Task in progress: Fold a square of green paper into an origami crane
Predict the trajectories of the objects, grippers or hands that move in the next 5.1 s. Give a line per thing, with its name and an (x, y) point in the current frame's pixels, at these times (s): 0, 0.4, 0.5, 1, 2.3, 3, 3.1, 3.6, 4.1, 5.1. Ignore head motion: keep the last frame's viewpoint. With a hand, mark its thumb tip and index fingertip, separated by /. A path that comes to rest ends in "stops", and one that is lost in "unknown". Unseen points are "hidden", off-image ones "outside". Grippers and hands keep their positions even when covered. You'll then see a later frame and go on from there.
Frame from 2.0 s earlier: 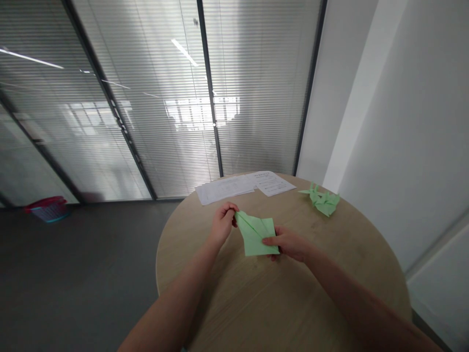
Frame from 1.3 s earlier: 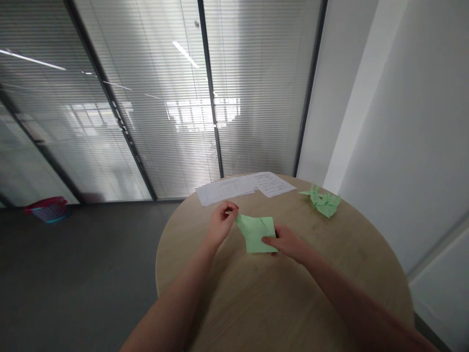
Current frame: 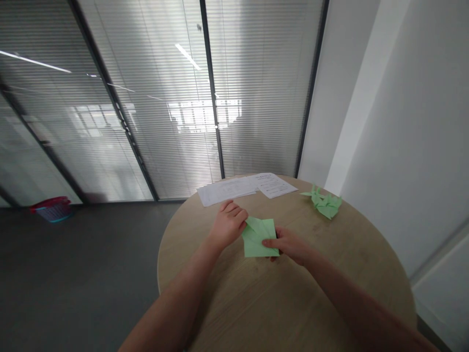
green folded origami paper: (260, 238) (259, 233) (259, 230) (253, 235) (257, 240) (260, 255) (259, 241) (258, 232) (264, 220) (266, 213)
left hand: (243, 219)/(248, 223) (237, 218)/(247, 207) (236, 214)/(237, 197) (242, 207)/(245, 212) (259, 233)/(258, 237) (264, 246)/(261, 250) (260, 233)/(260, 238) (257, 225)/(256, 226) (252, 218)/(250, 215) unknown
right hand: (261, 244)/(261, 241) (262, 240)/(261, 238) (262, 237)/(262, 236) (256, 247)/(254, 241) (263, 229)/(264, 233) (272, 220)/(273, 224) (272, 221)/(271, 226) (263, 229)/(266, 236) (271, 220)/(271, 224) (263, 230)/(262, 225)

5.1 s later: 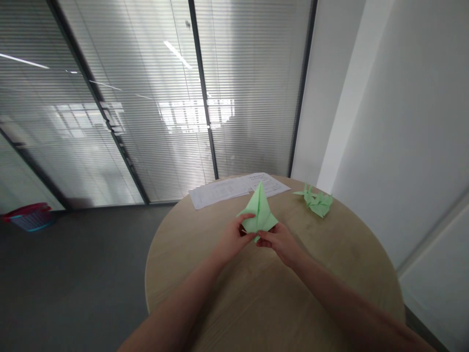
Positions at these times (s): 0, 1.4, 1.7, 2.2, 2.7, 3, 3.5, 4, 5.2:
green folded origami paper: (259, 214) (249, 215) (252, 217) (252, 234) stops
right hand: (256, 232)/(255, 227) (263, 225)/(262, 211) (261, 223)/(259, 223) (262, 228)/(262, 230) (260, 229)/(263, 227) (260, 231)/(260, 229) (260, 227)/(263, 225) (261, 224)/(261, 230) (257, 228)/(257, 232)

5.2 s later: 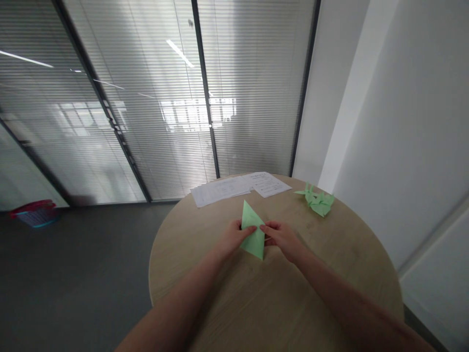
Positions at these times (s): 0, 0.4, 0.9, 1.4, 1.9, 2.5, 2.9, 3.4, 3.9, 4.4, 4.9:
green folded origami paper: (253, 231) (254, 230) (256, 228) (262, 229) (259, 229) (260, 226) (261, 225) (265, 223) (267, 220) (271, 215) (269, 215)
left hand: (256, 227)/(255, 229) (256, 226)/(255, 223) (251, 226)/(254, 222) (255, 236)/(255, 234) (254, 227)/(251, 228) (257, 224)/(253, 213) (259, 225)/(255, 232) (261, 227)/(260, 235) (264, 234)/(260, 243) (266, 237)/(262, 248) (266, 241)/(260, 248)
right hand: (259, 226)/(259, 230) (259, 227)/(258, 229) (262, 223)/(263, 224) (260, 228)/(261, 224) (258, 227)/(256, 224) (259, 226)/(255, 225) (259, 224)/(257, 225) (262, 222)/(261, 225) (263, 223)/(262, 225) (268, 218)/(266, 221) (266, 218)/(266, 223)

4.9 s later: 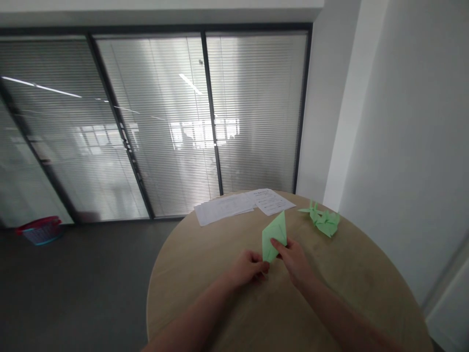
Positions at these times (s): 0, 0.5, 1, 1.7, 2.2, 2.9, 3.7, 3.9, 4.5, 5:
green folded origami paper: (274, 236) (277, 235) (278, 235) (264, 250) (261, 251) (262, 248) stops
left hand: (271, 265)/(266, 273) (271, 265)/(265, 272) (268, 265)/(263, 268) (259, 243)/(259, 234) (259, 245)/(256, 243) (258, 249)/(259, 247) (259, 246)/(251, 232) (258, 246)/(252, 231) (262, 250)/(263, 253) (261, 248)/(261, 252)

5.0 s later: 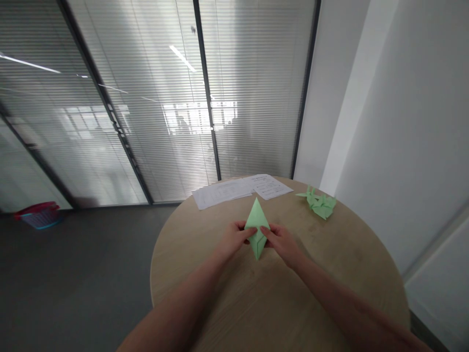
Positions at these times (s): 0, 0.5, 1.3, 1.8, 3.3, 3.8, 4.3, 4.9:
left hand: (257, 229)/(257, 233) (252, 223)/(252, 230) (254, 225)/(253, 218) (250, 220)/(249, 223) (245, 233)/(250, 213) (245, 231)/(255, 217) (248, 223)/(252, 220) (246, 218)/(246, 220)
right hand: (260, 228)/(256, 233) (264, 224)/(258, 230) (266, 221)/(259, 226) (263, 225)/(262, 212) (266, 229)/(263, 220) (267, 230)/(265, 215) (266, 235)/(262, 219) (263, 227)/(256, 217)

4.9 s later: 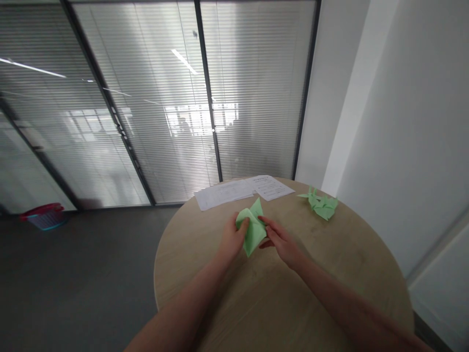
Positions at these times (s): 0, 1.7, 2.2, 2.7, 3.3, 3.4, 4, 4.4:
green folded origami paper: (253, 227) (257, 231) (259, 233) (256, 234) (255, 236) (255, 236) (252, 233) (269, 217)
left hand: (248, 219)/(247, 221) (253, 225)/(253, 225) (251, 225)/(252, 223) (248, 222)/(251, 222) (249, 227)/(251, 223) (248, 226)/(251, 224) (236, 212)/(245, 213) (255, 222)/(254, 210)
right hand: (265, 228)/(258, 219) (257, 243)/(259, 216) (257, 238)/(266, 214) unknown

